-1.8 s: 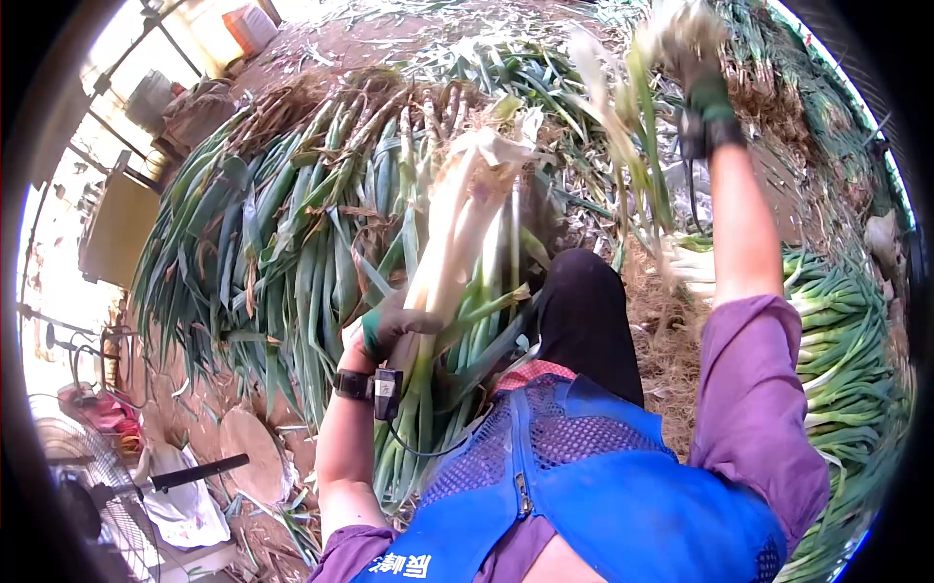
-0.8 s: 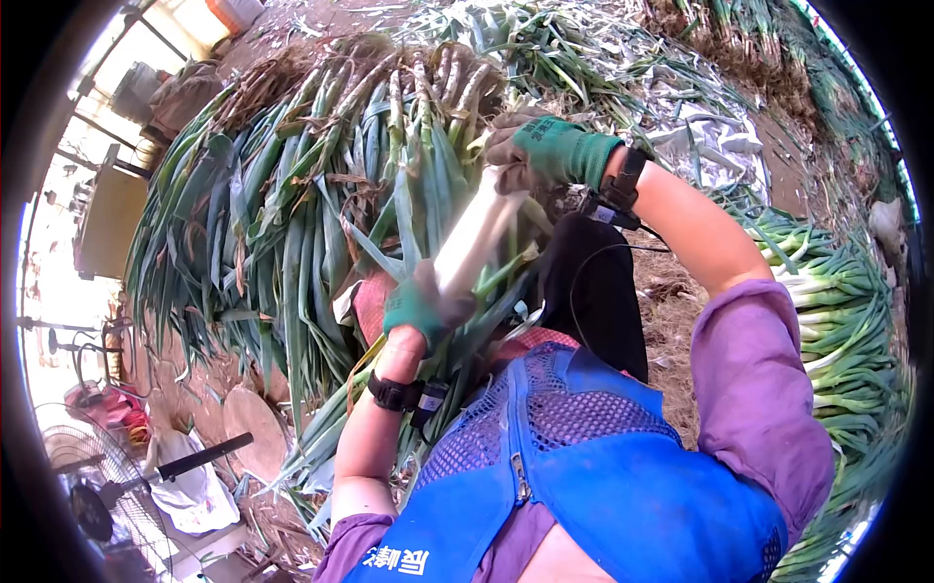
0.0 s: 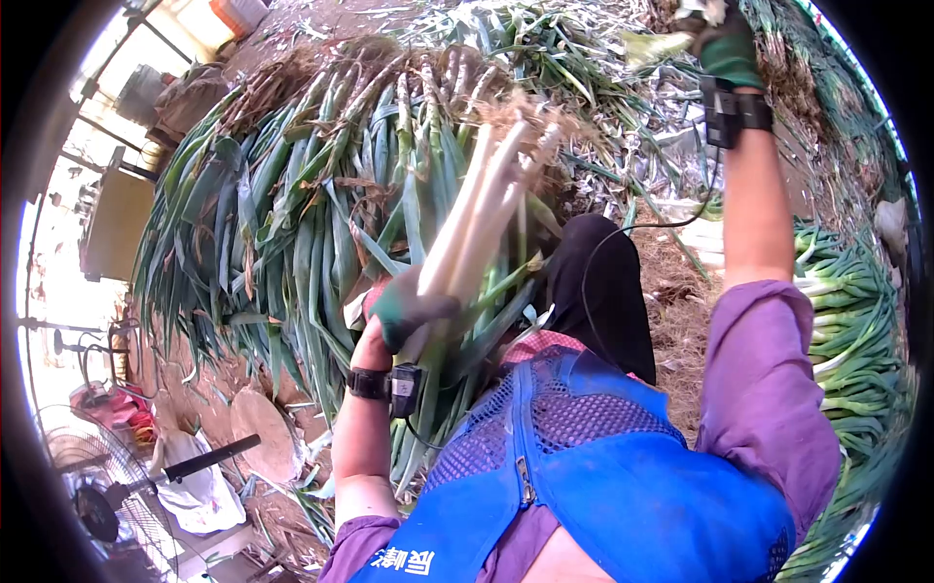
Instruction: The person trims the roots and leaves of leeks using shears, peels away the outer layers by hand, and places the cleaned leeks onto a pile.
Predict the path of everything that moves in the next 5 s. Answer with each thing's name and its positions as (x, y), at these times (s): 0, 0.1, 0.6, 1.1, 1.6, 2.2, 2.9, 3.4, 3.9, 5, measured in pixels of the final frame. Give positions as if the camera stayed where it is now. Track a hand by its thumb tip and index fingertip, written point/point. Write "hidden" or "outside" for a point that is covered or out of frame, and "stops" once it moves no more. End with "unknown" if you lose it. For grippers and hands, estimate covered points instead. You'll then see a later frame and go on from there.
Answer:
bunch of leeks: (441, 299) (434, 288) (419, 279) (420, 284) (365, 317) (382, 297) (357, 300) (373, 291) (338, 269) (185, 473)
handful of leek peelings: (671, 36) (699, 70) hidden hidden hidden hidden hidden hidden hidden hidden
leek outer skin with leaf: hidden hidden hidden (468, 192) (449, 178) (436, 321) (428, 226) (478, 209) hidden hidden
left hand: (455, 307)/(452, 274) (447, 297)/(449, 267) (412, 246)/(417, 240) (431, 281)/(430, 256) (385, 314)/(382, 290) (386, 283)/(393, 258) (376, 268)/(374, 254) (391, 261)/(388, 254) (336, 201)/(340, 208) unknown
right hand: (696, 20)/outside (698, 37)/(692, 24) (448, 251)/(436, 240) (455, 225)/(441, 213) (444, 196)/(431, 188) (462, 346)/(438, 316) (458, 193)/(435, 181) outside (389, 163)/(377, 151) (375, 249)/(335, 212)

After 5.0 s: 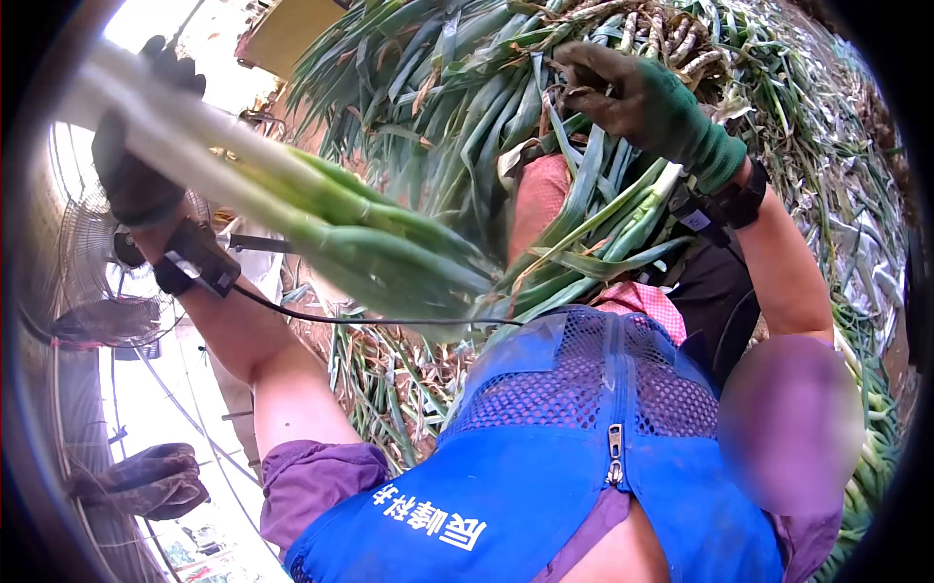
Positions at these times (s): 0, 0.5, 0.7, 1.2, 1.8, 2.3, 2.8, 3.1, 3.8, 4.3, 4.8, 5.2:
bunch of leeks: (270, 182) (621, 115) (668, 135) (666, 152) hidden (850, 516) (860, 499) (856, 493) (865, 466) (863, 456) stops
left hand: (121, 102)/(177, 38) (720, 106)/(725, 68) (733, 164)/(742, 130) (723, 200)/(730, 127) unknown
right hand: (581, 96)/(562, 49) (736, 25)/outside (769, 93)/(721, 36) (781, 231)/(770, 181) unknown

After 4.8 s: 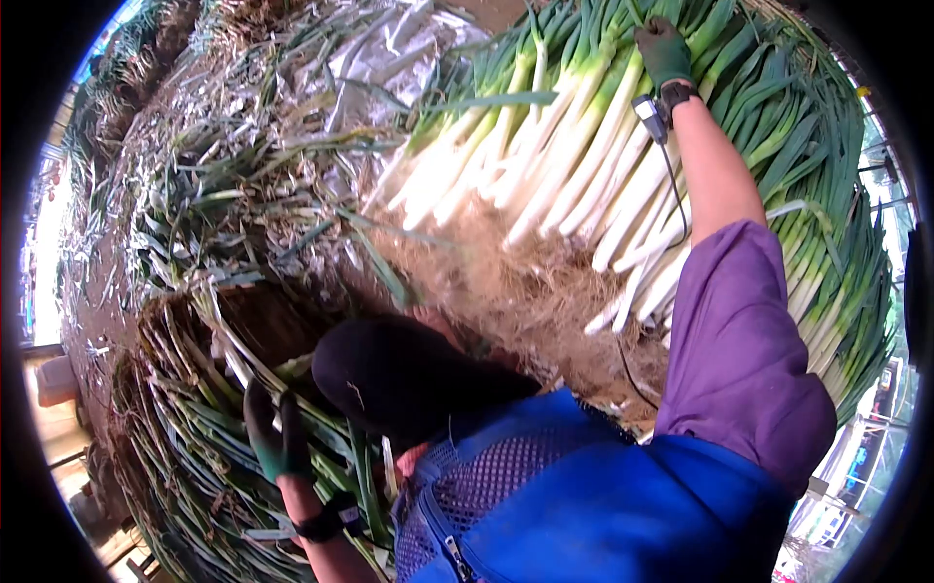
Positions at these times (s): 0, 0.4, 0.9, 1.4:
loose yellow-green leek leaf: (639, 29) (633, 59) (499, 149) (289, 224)
left hand: (289, 398)/(258, 378) (519, 296)/(526, 301) (534, 266)/(535, 265) (340, 352)/(353, 322)
right hand: (638, 29)/(642, 28) (632, 41)/(630, 34) (564, 159)/(563, 157) (461, 82)/(450, 86)

